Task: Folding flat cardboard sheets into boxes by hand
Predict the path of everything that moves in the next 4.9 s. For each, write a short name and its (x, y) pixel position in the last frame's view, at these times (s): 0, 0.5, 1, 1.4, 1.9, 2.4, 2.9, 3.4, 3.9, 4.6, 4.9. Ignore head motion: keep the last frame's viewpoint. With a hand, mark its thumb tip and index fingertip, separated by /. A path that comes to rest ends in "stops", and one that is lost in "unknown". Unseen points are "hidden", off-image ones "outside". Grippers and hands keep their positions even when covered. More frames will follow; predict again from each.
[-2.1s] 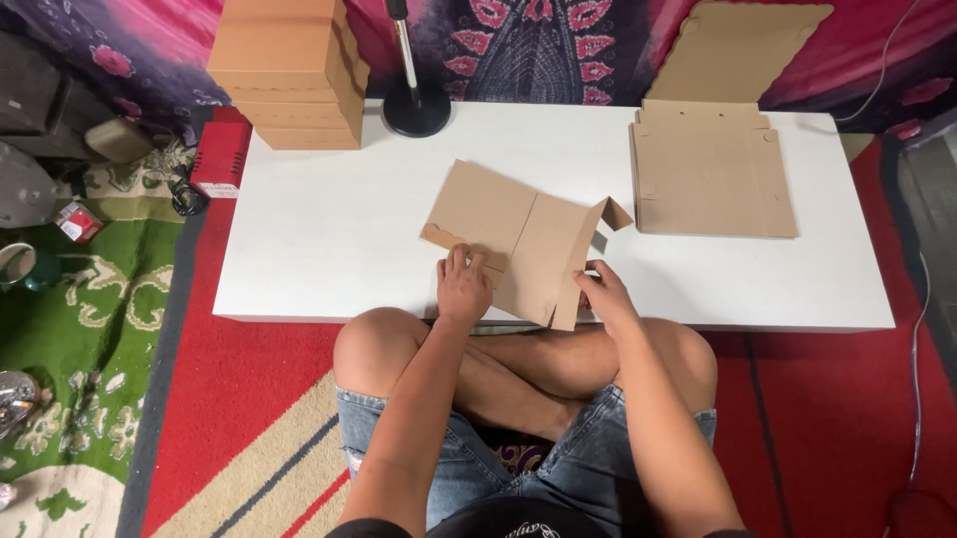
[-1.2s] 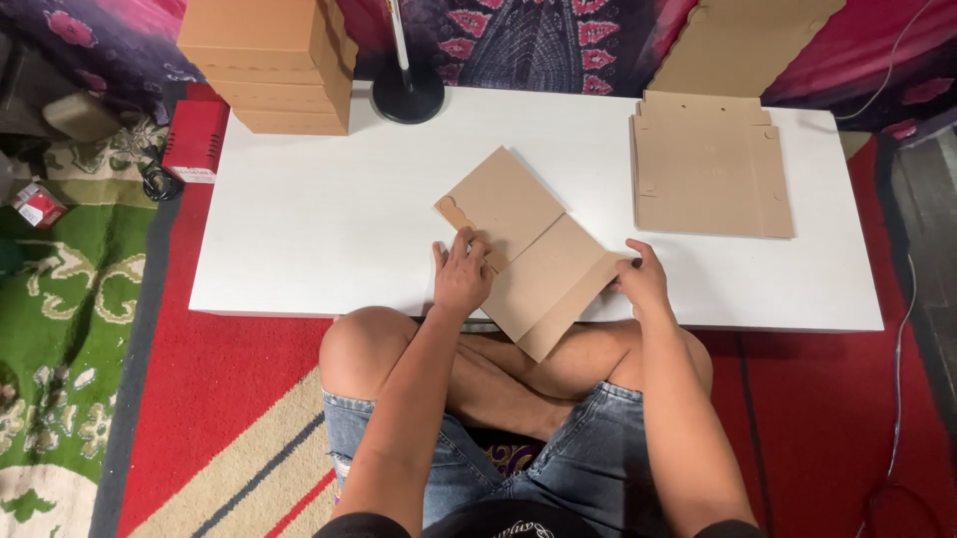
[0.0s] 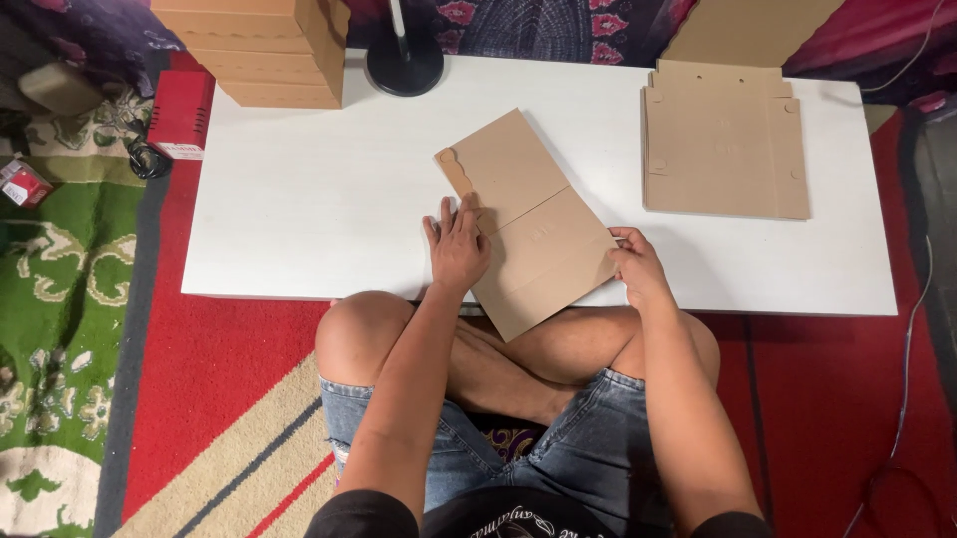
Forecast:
flat brown cardboard box blank: (528, 221) (537, 227) (542, 233) (540, 229) (555, 250) stops
left hand: (480, 238)/(478, 220) (492, 241)/(495, 219) (499, 251)/(497, 229) (497, 245)/(495, 223) (507, 260)/(512, 245) (509, 243)/(505, 209) (508, 238)/(502, 206) (495, 206)/(489, 172) (496, 214)/(492, 179) stops
right hand: (610, 252)/(607, 234) (538, 237)/(536, 204) (540, 249)/(538, 222) (625, 263)/(629, 249) (611, 279)/(612, 259) (518, 228)/(519, 195) stops

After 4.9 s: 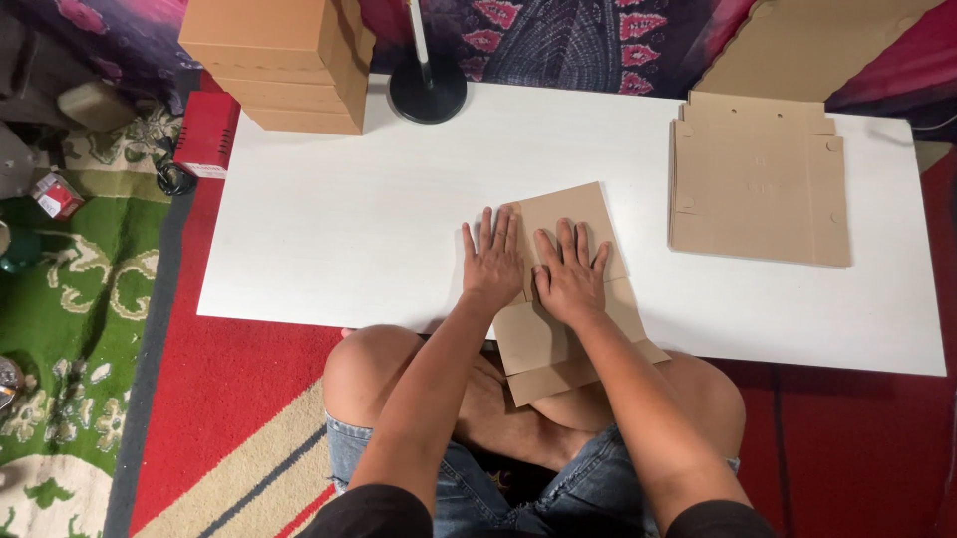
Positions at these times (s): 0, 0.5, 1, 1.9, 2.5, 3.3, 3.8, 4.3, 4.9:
left hand: (518, 255)/(513, 218) (520, 254)/(513, 219) (528, 290)/(525, 253) (531, 297)/(526, 256) (526, 259)/(520, 223) (520, 247)/(514, 212) (519, 251)/(518, 215) (526, 279)/(527, 243) (523, 253)/(521, 218)

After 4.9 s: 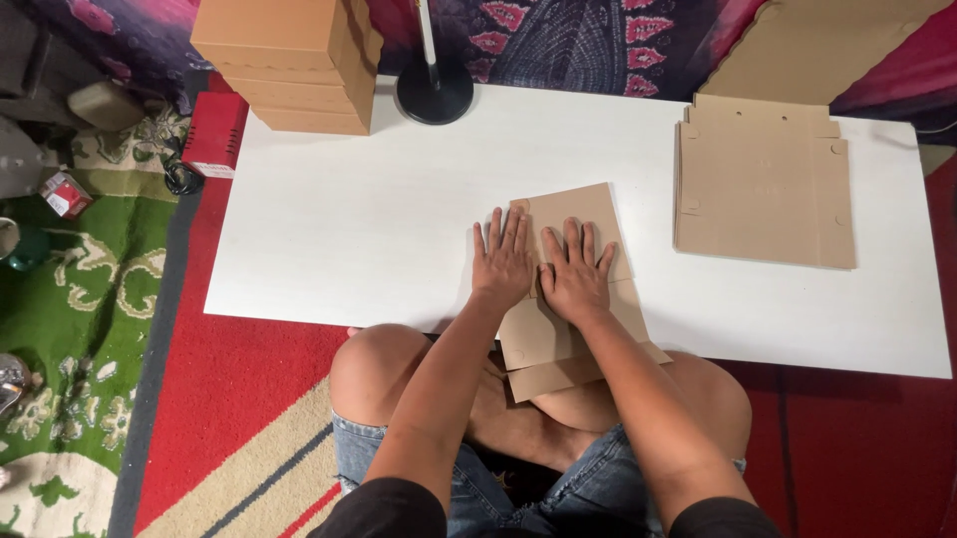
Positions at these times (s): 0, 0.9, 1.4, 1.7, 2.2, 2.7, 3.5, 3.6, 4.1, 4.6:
flat brown cardboard box blank: (579, 290) (581, 288) (582, 289) (581, 289) (579, 288) (580, 290) (582, 294) (584, 295) (560, 276) (529, 216)
left hand: (525, 254)/(524, 219) (533, 278)/(531, 243) (529, 256)/(527, 221) (531, 270)/(529, 236) (524, 252)/(525, 216) (531, 290)/(532, 254) (536, 298)/(533, 260) (542, 315)/(538, 275) (490, 286)/(501, 274) (519, 295)/(524, 292)
right hand: (543, 265)/(546, 231) (544, 264)/(547, 231) (545, 265)/(547, 231) (544, 265)/(548, 231) (546, 264)/(547, 231) (544, 268)/(546, 234) (541, 269)/(536, 237) (543, 269)/(537, 237) (525, 321)/(520, 297) (540, 263)/(550, 235)

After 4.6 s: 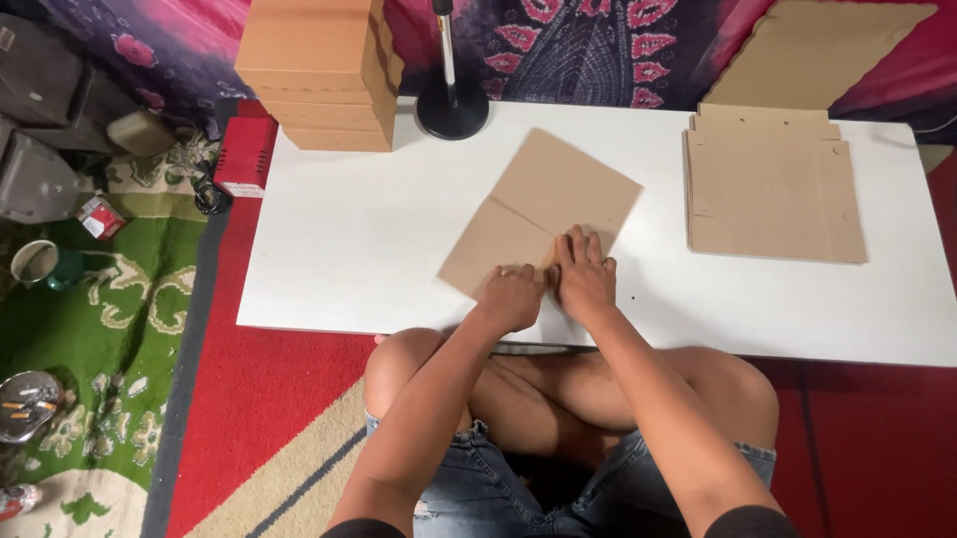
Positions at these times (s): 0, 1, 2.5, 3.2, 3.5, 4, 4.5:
left hand: (534, 295)/(538, 294) (515, 272)/(525, 236) stops
right hand: (554, 263)/(561, 237) (535, 281)/(541, 245) (526, 333)/(513, 295) (556, 283)/(548, 252) (531, 344)/(515, 308) (532, 337)/(521, 303) (544, 311)/(531, 277)

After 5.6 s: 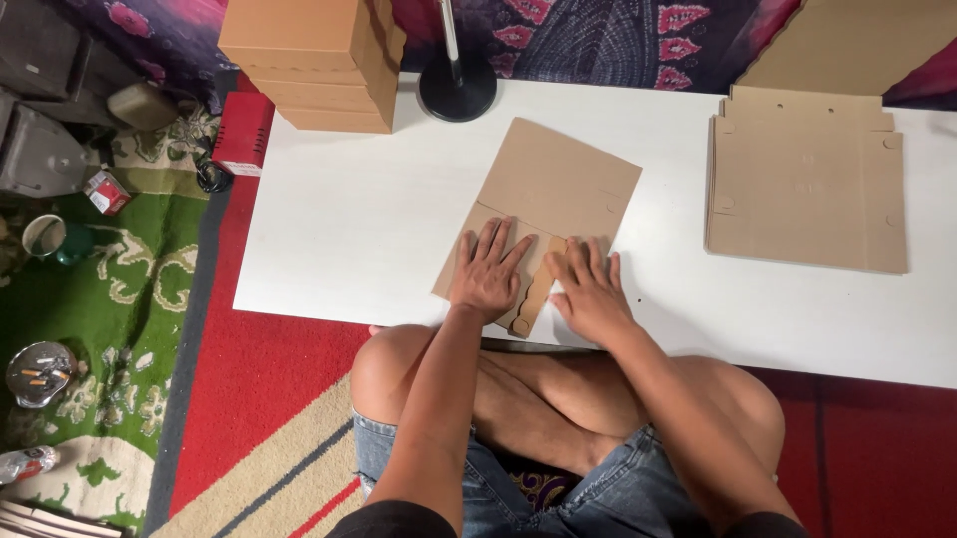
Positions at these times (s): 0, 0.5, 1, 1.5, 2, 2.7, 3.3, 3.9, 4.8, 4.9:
flat brown cardboard box blank: (540, 220) (527, 230) (529, 233) (544, 242) (556, 244) (560, 243) (568, 237) (565, 240) stops
left hand: (515, 271)/(532, 237) (521, 285)/(526, 273) (524, 316)/(530, 306) (548, 339)/(548, 340) (566, 354)/(561, 355) (564, 354)/(563, 329) (522, 323)/(545, 297) (532, 325)/(551, 300) (533, 337)/(562, 314) (533, 335)/(563, 315)
right hand: (551, 297)/(548, 257) (587, 346)/(579, 342) (595, 343)/(585, 339) (570, 282)/(565, 281) (588, 284)/(589, 284) (591, 285)/(591, 278) (603, 280)/(617, 270) (586, 282)/(595, 277) (587, 281)/(586, 278) (588, 283)/(586, 281)

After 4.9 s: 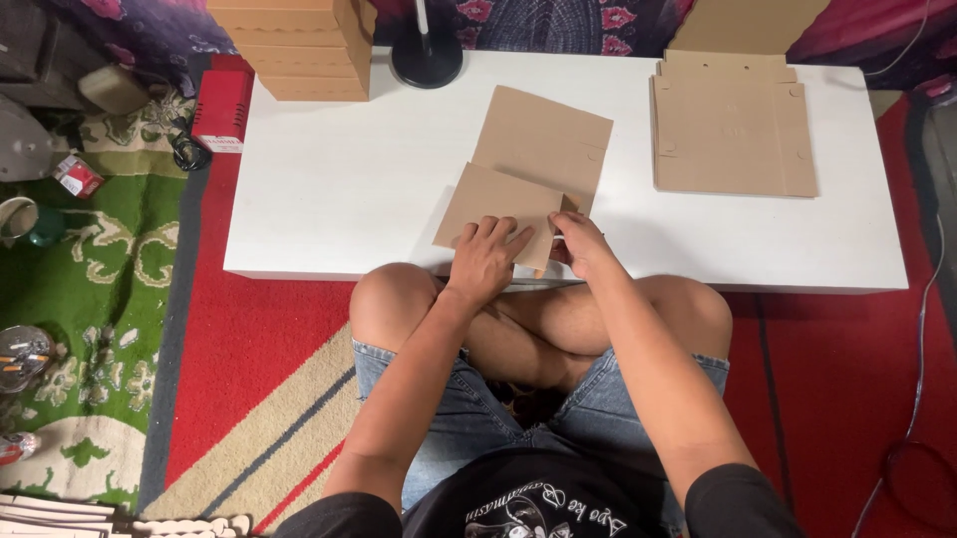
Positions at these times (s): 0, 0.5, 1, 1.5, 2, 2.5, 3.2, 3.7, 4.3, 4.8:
flat brown cardboard box blank: (526, 176) (525, 174) (529, 174) (531, 171) (534, 167) (536, 166) (551, 179) (548, 172) (540, 181) (537, 181)
left hand: (505, 253)/(530, 233) (504, 236)/(529, 222) (516, 257)/(545, 231) (520, 254)/(543, 233) (516, 254)/(539, 234) (512, 253)/(538, 223) (458, 253)/(503, 247) (461, 255)/(506, 237) (445, 260)/(495, 230) (442, 265)/(485, 244)
right hand: (549, 211)/(548, 213) (549, 211)/(545, 207) (551, 214)/(548, 209) (586, 225)/(584, 215) (582, 232)/(581, 215) (571, 231)/(588, 210) (591, 217)/(590, 212) (599, 199)/(603, 194) (567, 219)/(576, 210) (562, 214)/(567, 208)

